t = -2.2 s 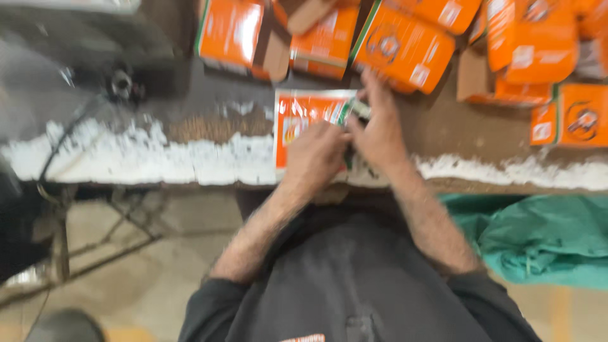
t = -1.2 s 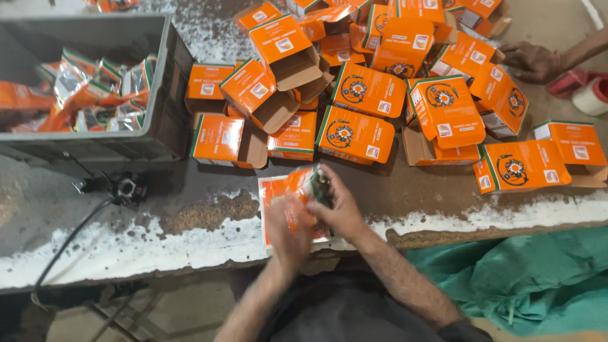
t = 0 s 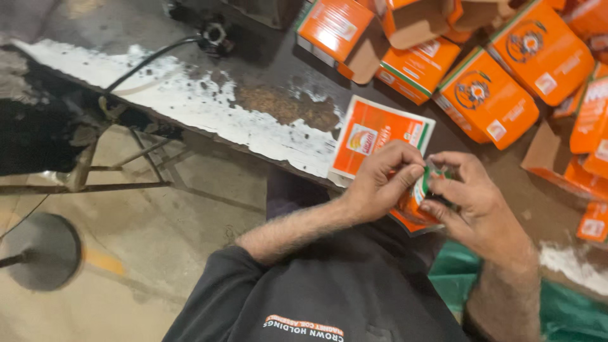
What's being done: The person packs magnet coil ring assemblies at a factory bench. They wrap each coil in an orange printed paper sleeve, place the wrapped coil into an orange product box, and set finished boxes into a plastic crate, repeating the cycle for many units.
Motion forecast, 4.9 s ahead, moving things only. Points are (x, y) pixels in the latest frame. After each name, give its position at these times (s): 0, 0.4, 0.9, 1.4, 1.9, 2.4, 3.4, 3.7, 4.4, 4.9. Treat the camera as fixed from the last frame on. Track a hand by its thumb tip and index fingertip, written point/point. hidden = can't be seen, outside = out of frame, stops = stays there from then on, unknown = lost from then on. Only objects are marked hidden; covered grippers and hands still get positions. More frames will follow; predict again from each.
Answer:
orange printed pouch: (418, 201) (413, 174) outside hidden hidden hidden hidden hidden hidden hidden
black magnet coil ring with cable: (439, 182) (420, 172) hidden hidden hidden hidden hidden hidden hidden hidden
black magnet coil ring with cable: (216, 36) (216, 36) (216, 36) (267, 83) (304, 116) (331, 142) (313, 157) (330, 156) (338, 149) (315, 116)
left hand: (420, 170)/(419, 168) (386, 154)/(388, 153) outside unknown
right hand: (422, 210)/(425, 191) (440, 195)/(449, 188) (490, 177)/(497, 168) (469, 189)/(481, 179) (430, 169)/(430, 154) (270, 110)/(252, 95) (318, 153)/(326, 136) (332, 164)/(350, 155) (330, 171)/(324, 164) (312, 222)/(315, 175)

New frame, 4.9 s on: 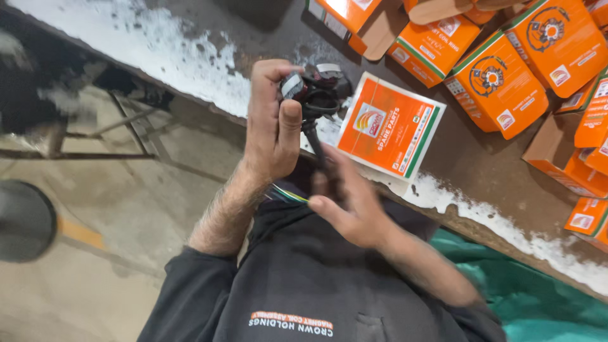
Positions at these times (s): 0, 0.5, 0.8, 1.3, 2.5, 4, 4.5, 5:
black magnet coil ring with cable: (318, 91) (349, 166) (332, 141) (377, 151) (387, 128) (448, 166) (456, 174) (459, 172)
orange printed pouch: hidden hidden hidden hidden hidden (402, 121) (418, 120) (373, 108)
left hand: (296, 107)/(296, 76) (325, 135)/(344, 138) (318, 121)/(331, 112) (372, 173)/(386, 114) (396, 119)/(350, 55) (412, 190)/(425, 143) (394, 160)/(395, 152) (351, 118)/(355, 122)
right hand: (315, 201)/(321, 152) (376, 140)/(379, 130) (344, 175)/(361, 131) (388, 169)/(394, 139) (406, 164)/(449, 109) (458, 167)/(476, 156) (460, 172)/(480, 164) (464, 172)/(484, 163)

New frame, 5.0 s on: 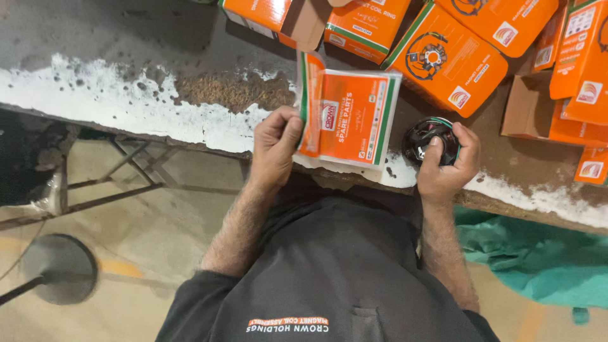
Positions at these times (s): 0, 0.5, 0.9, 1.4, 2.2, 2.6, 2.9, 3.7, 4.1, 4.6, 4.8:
black magnet coil ring with cable: (430, 143) (437, 144) (397, 128) (398, 138) (372, 130) (363, 122) (389, 103) (381, 146) (375, 142) (368, 138) hidden
orange printed pouch: (312, 105) (332, 111) (341, 112) (337, 114) (340, 136) (339, 123) (353, 102) (364, 170) (360, 171) (347, 150) outside
left hand: (297, 118)/(304, 121) (354, 123)/(351, 128) (371, 127)/(357, 134) (375, 142)/(362, 143) (376, 92)/(369, 91) (367, 70)/(366, 74) (354, 135)/(351, 123) (354, 128)/(357, 125) (362, 136)/(365, 135) (327, 94)/(332, 97) outside
right hand: (437, 141)/(455, 127) (445, 139)/(469, 122) (397, 120)/(418, 85) (391, 127)/(408, 83) (361, 127)/(413, 51) (357, 134)/(376, 61) (365, 122)/(390, 74) (390, 165)/(404, 137) (393, 165)/(383, 150) (429, 133)/(438, 131) (423, 136)/(429, 133)

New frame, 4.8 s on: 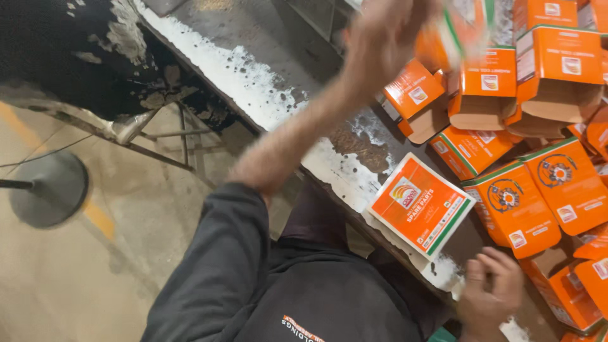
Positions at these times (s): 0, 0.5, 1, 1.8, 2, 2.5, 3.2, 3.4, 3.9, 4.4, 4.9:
stack of orange printed pouches: (421, 206) (421, 206) (421, 206) (421, 206) (421, 206) (421, 206) (421, 206) (420, 211) (455, 223) (449, 216) (439, 206)
left hand: (430, 36)/(430, 20) (375, 161)/(376, 135) (369, 176)/(368, 153) (375, 182)/(367, 157) (376, 183)/(369, 158) (379, 185)/(371, 158) (382, 171)/(378, 154) (410, 175)/(403, 157) (424, 196)/(423, 164) (410, 192)/(422, 176) (401, 186)/(402, 156)
right hand: (478, 260)/(484, 260) (446, 260)/(455, 254) (444, 263)/(458, 259) (496, 305)/(533, 319) outside outside (462, 245)/(471, 230) (440, 232)/(463, 220) (468, 244)/(506, 233) (461, 240)/(480, 221) (455, 225)/(462, 214)

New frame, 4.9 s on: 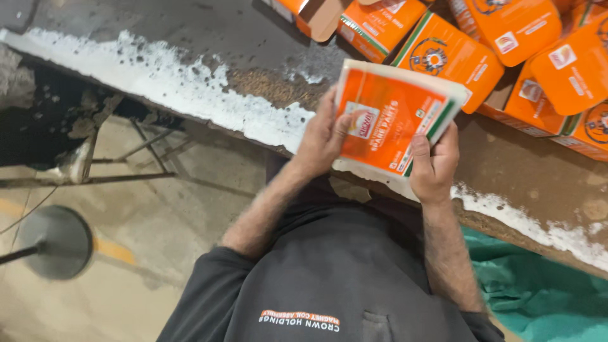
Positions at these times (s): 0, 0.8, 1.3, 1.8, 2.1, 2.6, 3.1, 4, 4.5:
stack of orange printed pouches: (394, 119) (291, 101) stops
left hand: (348, 114)/(338, 82) (253, 96)/(339, 63) (456, 229)/(478, 198) (460, 240)/(494, 196) (463, 238)/(489, 198) (447, 216)/(463, 200) (481, 241)/(511, 196) (399, 167)/(458, 191) (390, 199)/(469, 179)
right hand: (417, 133)/(421, 117) (473, 265)/(468, 234) (406, 260)/(410, 249) (438, 217)/(442, 211) (473, 174)/(475, 170) (460, 187)/(463, 184) (456, 232)/(461, 227) (402, 244)/(438, 218) (444, 211)/(467, 212)

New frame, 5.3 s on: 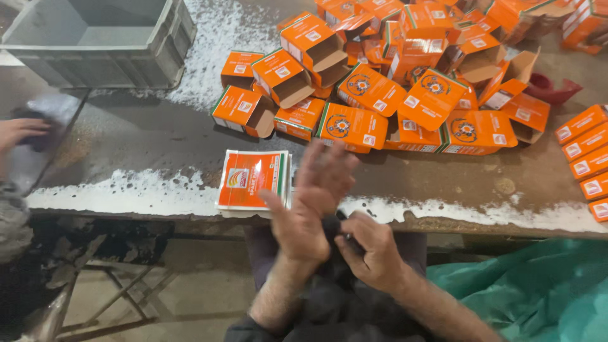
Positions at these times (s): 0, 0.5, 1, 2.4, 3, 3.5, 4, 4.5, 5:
black cloth with white lettering: (334, 242) (360, 250) (423, 192) (418, 231) (384, 285) (377, 273) (346, 267) (357, 290) (448, 210)
left hand: (255, 191)/(322, 139) (252, 175)/(325, 133) (370, 228)/(380, 191) (396, 264)/(406, 230) (366, 246)/(402, 223) (330, 243)/(400, 225) (289, 210)/(361, 178) (284, 222)/(362, 185) (285, 234)/(374, 200)
right hand: (335, 238)/(339, 232) (357, 243)/(365, 232) (446, 173)/(454, 160) (421, 194)/(418, 175) (368, 272)/(361, 254) (358, 261)/(363, 242) (335, 260)/(335, 237) (346, 280)/(347, 259) (443, 201)/(457, 185)

